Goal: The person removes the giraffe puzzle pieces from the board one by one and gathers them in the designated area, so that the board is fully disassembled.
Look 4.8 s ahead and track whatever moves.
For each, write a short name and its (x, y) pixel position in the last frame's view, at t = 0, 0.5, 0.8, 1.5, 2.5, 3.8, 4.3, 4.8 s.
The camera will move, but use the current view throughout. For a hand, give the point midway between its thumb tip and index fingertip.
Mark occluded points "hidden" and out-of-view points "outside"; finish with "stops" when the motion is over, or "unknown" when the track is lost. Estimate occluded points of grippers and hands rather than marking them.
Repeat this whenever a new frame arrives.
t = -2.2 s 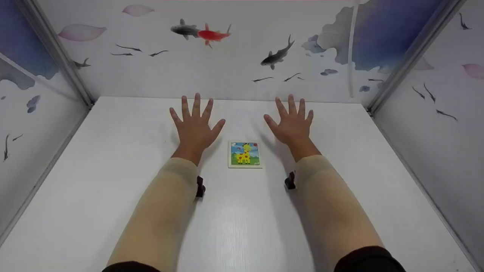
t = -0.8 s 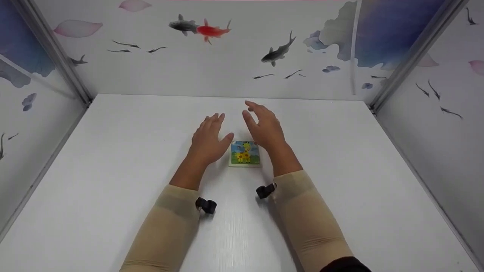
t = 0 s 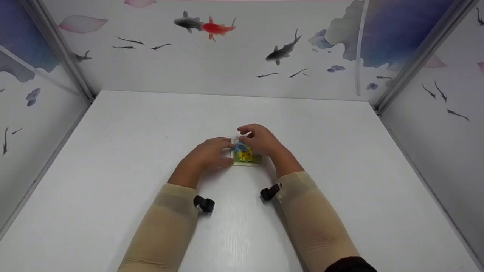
blue sky corner puzzle piece with white cloud: (237, 144) (238, 145) (238, 145) (238, 144) (246, 138) (275, 140) (275, 140) hidden
right hand: (242, 136) (242, 145) (241, 146) (241, 145) (250, 138) (282, 140) (281, 139) (260, 138)

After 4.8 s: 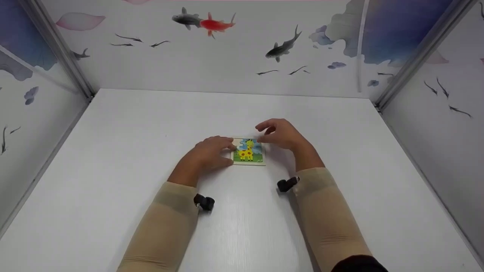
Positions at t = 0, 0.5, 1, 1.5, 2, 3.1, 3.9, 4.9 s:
giraffe head puzzle piece: (248, 142) (248, 142) (248, 142) (246, 143) (246, 143) (247, 142) (261, 129) (291, 137)
right hand: (260, 136) (249, 142) (247, 146) (247, 148) (247, 148) (253, 143) (267, 129) (299, 134)

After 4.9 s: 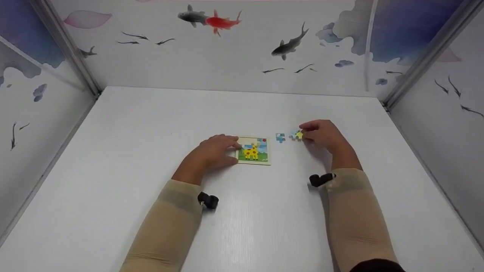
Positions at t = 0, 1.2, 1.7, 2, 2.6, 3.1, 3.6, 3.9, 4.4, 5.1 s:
blue corner puzzle piece with red sun: (262, 141) (262, 141) (262, 141) (262, 141) (262, 141) (261, 141) (263, 141) (267, 137) (289, 132) (311, 137)
right hand: (304, 133) (273, 129) (263, 137) (264, 143) (264, 147) (265, 145) (266, 143) (270, 138) (293, 132) (316, 136)

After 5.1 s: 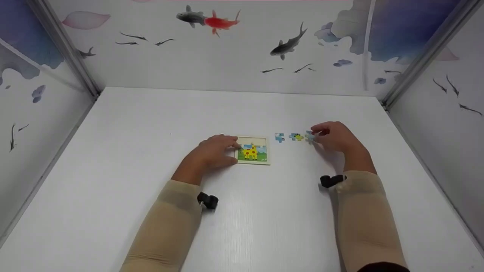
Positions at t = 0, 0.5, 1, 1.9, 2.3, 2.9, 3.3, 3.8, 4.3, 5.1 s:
right hand: (315, 136) (317, 137) (317, 136) (275, 134) (255, 136) (250, 147) (247, 150) stops

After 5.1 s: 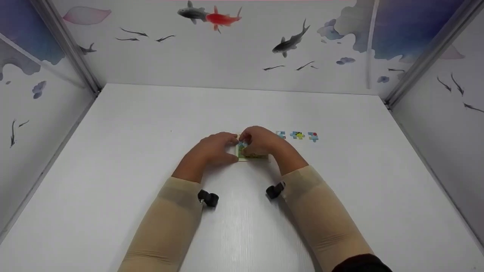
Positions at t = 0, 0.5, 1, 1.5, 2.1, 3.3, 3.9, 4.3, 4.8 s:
sky and grass puzzle piece with yellow tab: (243, 146) (243, 145) (243, 145) (253, 140) (282, 138) (282, 149) hidden hidden hidden
right hand: (246, 148) (246, 147) (247, 147) (257, 142) (285, 141) (288, 148) (265, 143) (258, 144) (256, 147)

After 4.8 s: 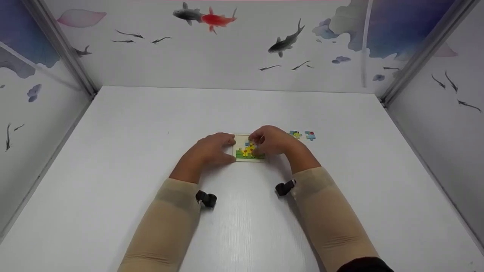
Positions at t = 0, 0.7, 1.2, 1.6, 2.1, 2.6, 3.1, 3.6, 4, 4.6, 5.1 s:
yellow giraffe body puzzle piece: (250, 147) (250, 146) (250, 145) (254, 144) (282, 141) (297, 145) (297, 147) (296, 147) hidden hidden hidden
right hand: (254, 147) (254, 147) (254, 146) (258, 145) (286, 142) (302, 145) (302, 147) (299, 145) (278, 142) (264, 145) (264, 149)

